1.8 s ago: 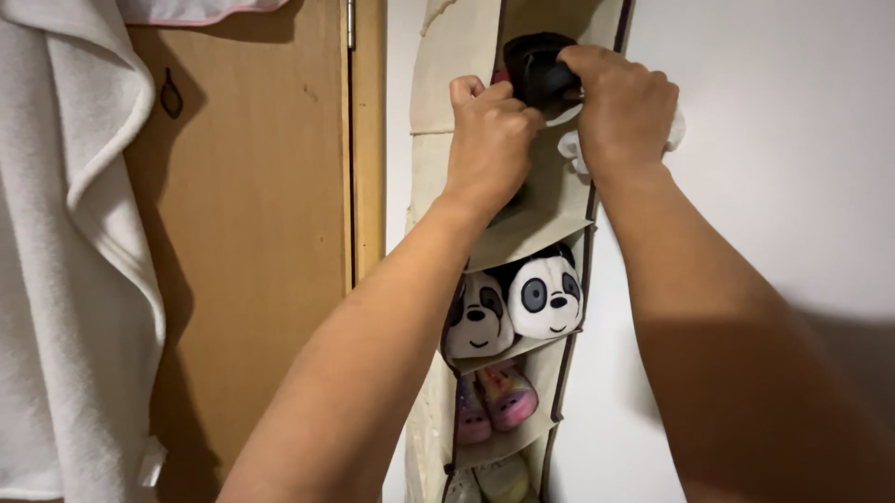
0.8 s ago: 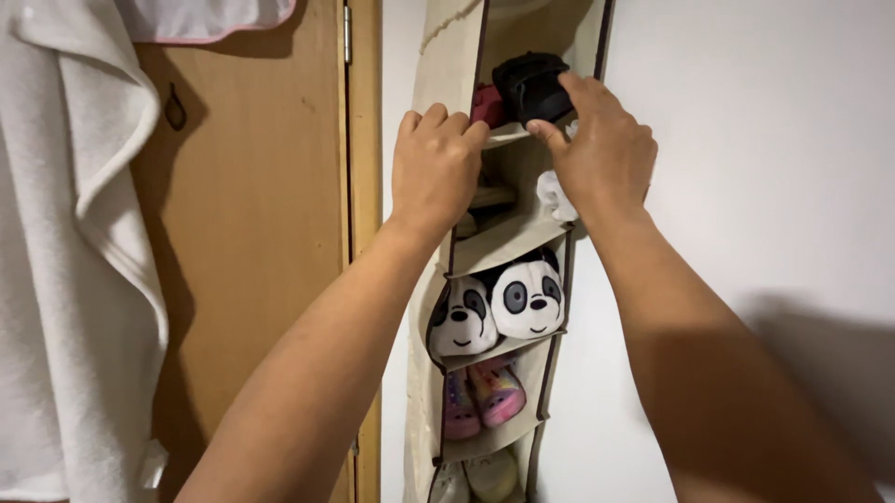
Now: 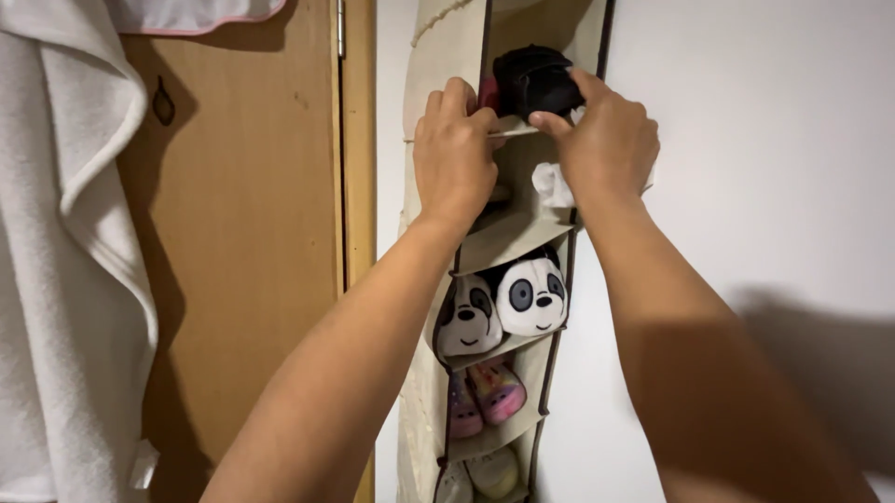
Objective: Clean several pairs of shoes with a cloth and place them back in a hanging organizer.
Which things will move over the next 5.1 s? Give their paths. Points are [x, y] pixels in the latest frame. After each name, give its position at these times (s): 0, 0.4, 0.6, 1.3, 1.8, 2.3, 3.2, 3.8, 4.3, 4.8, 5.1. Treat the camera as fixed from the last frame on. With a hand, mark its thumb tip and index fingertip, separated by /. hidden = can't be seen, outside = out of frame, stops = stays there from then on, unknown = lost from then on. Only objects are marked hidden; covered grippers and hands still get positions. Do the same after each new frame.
white cleaning cloth: [552, 184] [533, 227] [497, 324] outside outside outside outside outside outside outside outside
left hand: [487, 140]/[493, 131] [494, 164]/[500, 130] [477, 279]/[469, 251] outside outside outside outside outside outside outside outside
right hand: [535, 122]/[579, 73] [548, 162]/[594, 129] [509, 260]/[517, 246] outside/[318, 490] outside outside outside outside outside outside outside

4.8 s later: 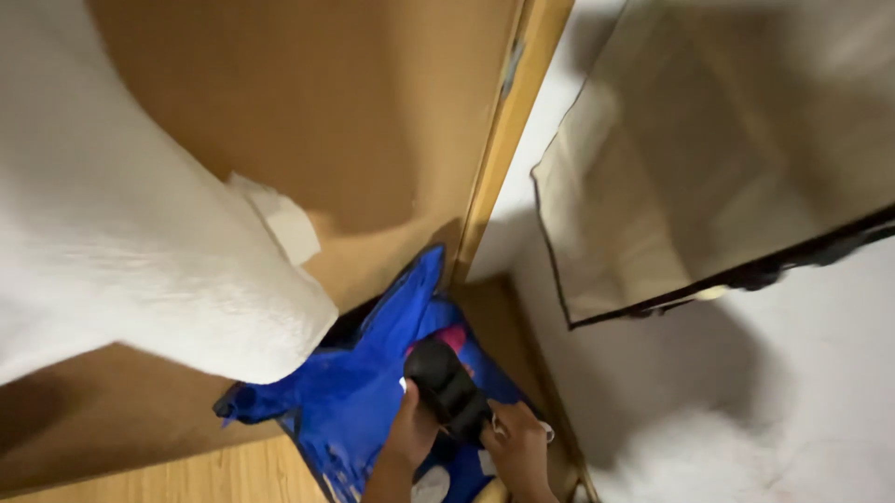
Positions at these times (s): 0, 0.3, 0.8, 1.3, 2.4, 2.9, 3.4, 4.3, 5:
black velcro shoe: [446, 388] [417, 362] [320, 417] [338, 453] outside outside outside outside outside
white cleaning cloth: [489, 458] [482, 435] [382, 366] [353, 296] [620, 414] outside outside outside outside
left hand: [402, 380]/[444, 365] [395, 370]/[420, 353] [263, 429]/[305, 370] [264, 468]/[331, 396] outside/[445, 451] outside outside outside outside
right hand: [490, 424]/[492, 401] [480, 380]/[475, 372] [316, 302]/[279, 242] [358, 232]/[346, 219] [661, 409]/[634, 402] outside outside outside outside

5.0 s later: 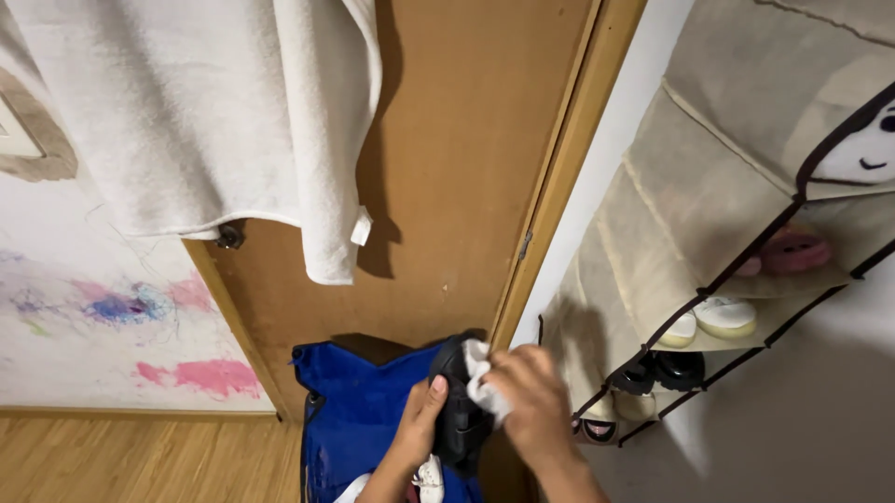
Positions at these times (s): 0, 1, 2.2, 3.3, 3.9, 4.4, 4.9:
black velcro shoe: [459, 401] [447, 389] [427, 398] [424, 391] [415, 374] [415, 387] [423, 362]
white cleaning cloth: [484, 380] [557, 402] [488, 465] [452, 479] [468, 472] [480, 467] [483, 450]
left hand: [438, 379]/[461, 394] [420, 372]/[450, 388] [405, 369]/[417, 398] [380, 364]/[426, 379] [393, 355]/[399, 376] [377, 350]/[414, 378] [381, 353]/[430, 341]
right hand: [499, 388]/[491, 371] [574, 375]/[565, 363] [472, 418]/[491, 416] [462, 423]/[471, 432] [452, 462]/[474, 470] [478, 415]/[493, 428] [494, 393]/[488, 394]

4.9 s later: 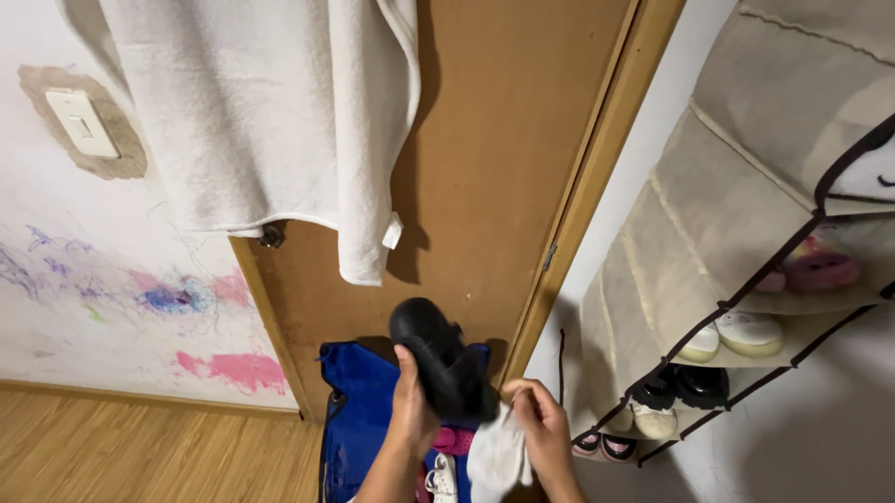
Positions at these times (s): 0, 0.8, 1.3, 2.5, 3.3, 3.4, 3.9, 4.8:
black velcro shoe: [442, 362] [532, 355] [828, 320] outside outside outside outside outside
white cleaning cloth: [498, 454] [587, 435] [804, 432] outside outside outside outside outside
left hand: [402, 350]/[450, 342] [524, 349]/[539, 327] [834, 350]/[791, 257] outside outside outside outside outside
right hand: [511, 398]/[505, 398] [612, 402]/[621, 369] [876, 407]/outside outside outside outside outside outside

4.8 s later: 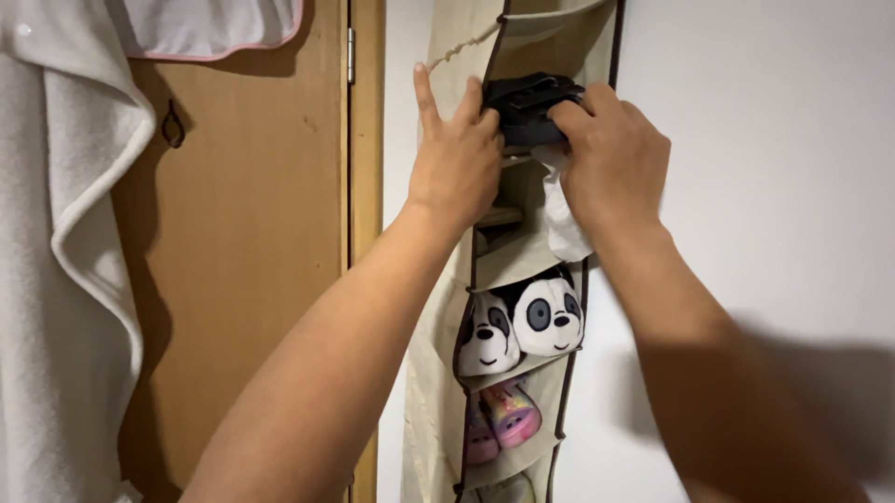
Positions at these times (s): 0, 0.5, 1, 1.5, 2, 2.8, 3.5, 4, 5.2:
black velcro shoe: [537, 84] [537, 84] [537, 84] [537, 84] [537, 84] [563, 96] [552, 110] [546, 116] [546, 116]
black velcro shoe: [529, 116] [498, 118] [490, 122] [519, 125] [539, 134] [522, 115] [497, 113] [518, 148] [516, 147]
white cleaning cloth: [562, 210] [541, 214] [524, 227] [531, 214] [564, 217] [593, 190] [581, 212] [555, 228] [530, 272]
left hand: [486, 159]/[479, 148] [465, 170]/[469, 174] [471, 164]/[474, 166] [477, 165]/[483, 153] [501, 174]/[505, 151] [555, 149]/[557, 145] [525, 154]/[525, 141] [482, 179]/[471, 145] [493, 221]/[473, 224]
right hand: [576, 133]/[559, 119] [527, 120]/[518, 114] [525, 112]/[514, 107] [525, 144]/[513, 106] [571, 169]/[580, 127] [609, 118]/[591, 99] [568, 143]/[570, 115] [535, 164]/[544, 130] [545, 256]/[558, 246]

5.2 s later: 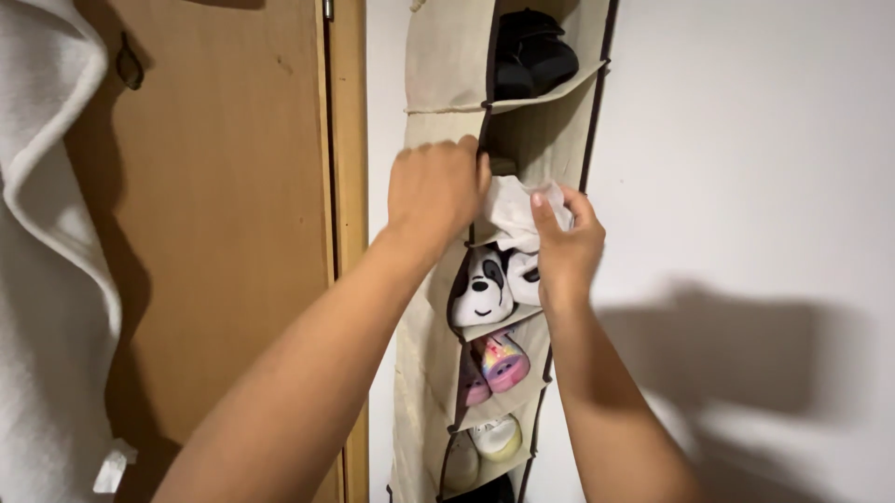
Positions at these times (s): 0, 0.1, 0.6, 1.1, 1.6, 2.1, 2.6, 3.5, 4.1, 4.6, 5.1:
white cleaning cloth: [520, 212] [522, 221] [421, 454] outside outside outside outside outside outside outside outside
left hand: [486, 158]/[465, 162] [487, 182]/[468, 172] [403, 448]/[402, 439] outside outside outside outside outside outside outside outside
right hand: [536, 196]/[548, 186] [535, 211]/[543, 204] [444, 426]/[440, 415] outside outside outside outside outside outside outside outside

